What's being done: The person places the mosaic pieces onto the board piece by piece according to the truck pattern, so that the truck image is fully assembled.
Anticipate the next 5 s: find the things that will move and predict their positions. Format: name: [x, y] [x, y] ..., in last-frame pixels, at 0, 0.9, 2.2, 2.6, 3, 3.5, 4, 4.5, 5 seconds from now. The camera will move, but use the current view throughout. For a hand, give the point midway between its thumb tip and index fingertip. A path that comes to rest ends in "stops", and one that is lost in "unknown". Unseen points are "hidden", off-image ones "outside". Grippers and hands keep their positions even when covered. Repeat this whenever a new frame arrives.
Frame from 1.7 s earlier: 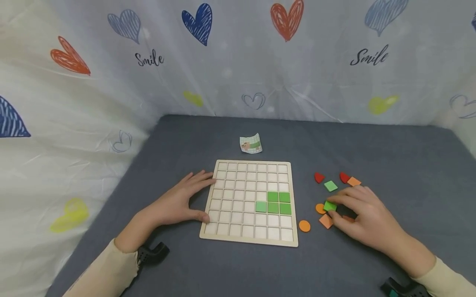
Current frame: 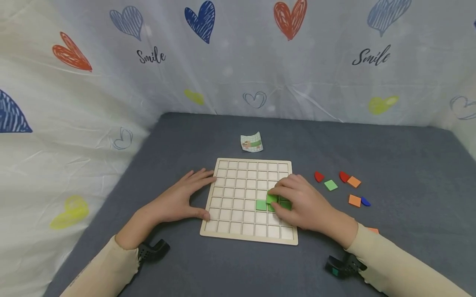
bright green square tile: [271, 199] [261, 194] stops
right hand: [269, 201] [259, 195] [263, 197] [269, 197] [285, 196] [309, 189] [323, 183] [326, 188] [327, 189]

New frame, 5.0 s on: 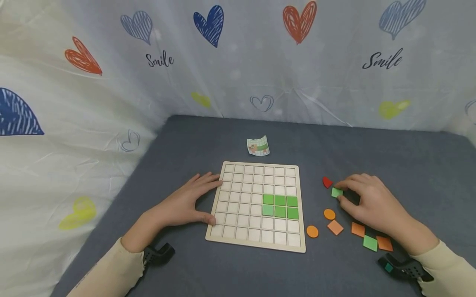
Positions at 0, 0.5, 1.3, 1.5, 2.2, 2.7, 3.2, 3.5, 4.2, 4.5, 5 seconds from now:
light green square tile: [337, 192] [337, 192] [328, 189] [322, 189] [286, 197] [265, 202] [257, 198] stops
right hand: [335, 194] [336, 195] [327, 192] [321, 192] [285, 199] [264, 203] [256, 200] [255, 200] [270, 195] [286, 197] [309, 205]

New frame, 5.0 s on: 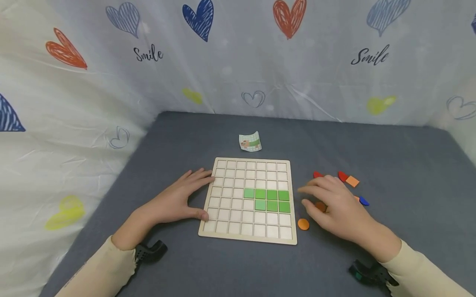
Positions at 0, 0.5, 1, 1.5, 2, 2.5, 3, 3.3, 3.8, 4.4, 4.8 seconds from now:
light green square tile: [357, 234] [357, 234] [357, 234] [358, 232] [358, 231] [356, 229] [344, 225] [334, 221] [301, 210] [271, 204] [258, 204]
right hand: [299, 199] [322, 205] [341, 215] [351, 230] [354, 235] [352, 233] [338, 227] [330, 222] [298, 212] [268, 206] [255, 206]

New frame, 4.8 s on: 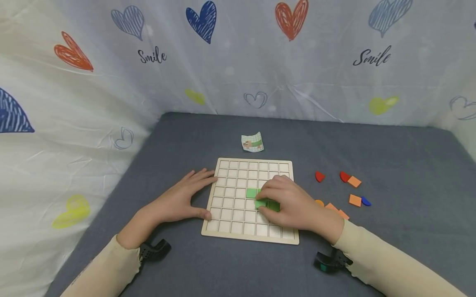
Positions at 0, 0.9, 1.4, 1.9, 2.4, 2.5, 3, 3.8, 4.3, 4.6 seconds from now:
light green square tile: [260, 204] [251, 204] stops
right hand: [257, 206] [246, 206] [249, 207] [260, 203] [288, 193] [294, 192] [315, 181] stops

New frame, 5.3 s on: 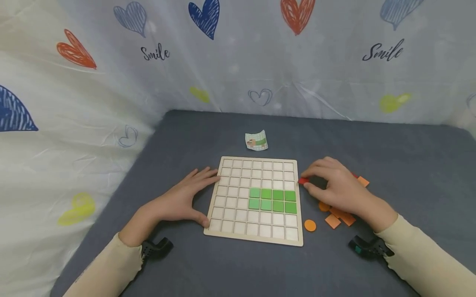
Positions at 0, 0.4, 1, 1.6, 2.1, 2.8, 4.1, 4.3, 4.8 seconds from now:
red quarter-circle tile: [303, 181] [286, 180] [302, 178] [324, 183] stops
orange square tile: [363, 181] [363, 181] [363, 181] hidden hidden [362, 182] [338, 179] [325, 181] [296, 187]
right hand: [301, 183] [287, 183] [300, 179] [322, 185] [336, 186] [359, 184] [337, 182] [323, 185] [294, 188]

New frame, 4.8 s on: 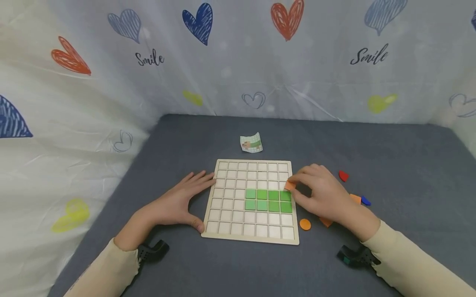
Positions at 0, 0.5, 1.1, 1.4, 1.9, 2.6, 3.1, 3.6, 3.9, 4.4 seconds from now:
orange square tile: [290, 186] [266, 192] [243, 196] [240, 192] [239, 187] [239, 183] stops
right hand: [289, 188] [263, 195] [241, 198] [237, 195] [236, 189] [238, 185] [240, 184] [243, 188] [249, 191] [265, 195]

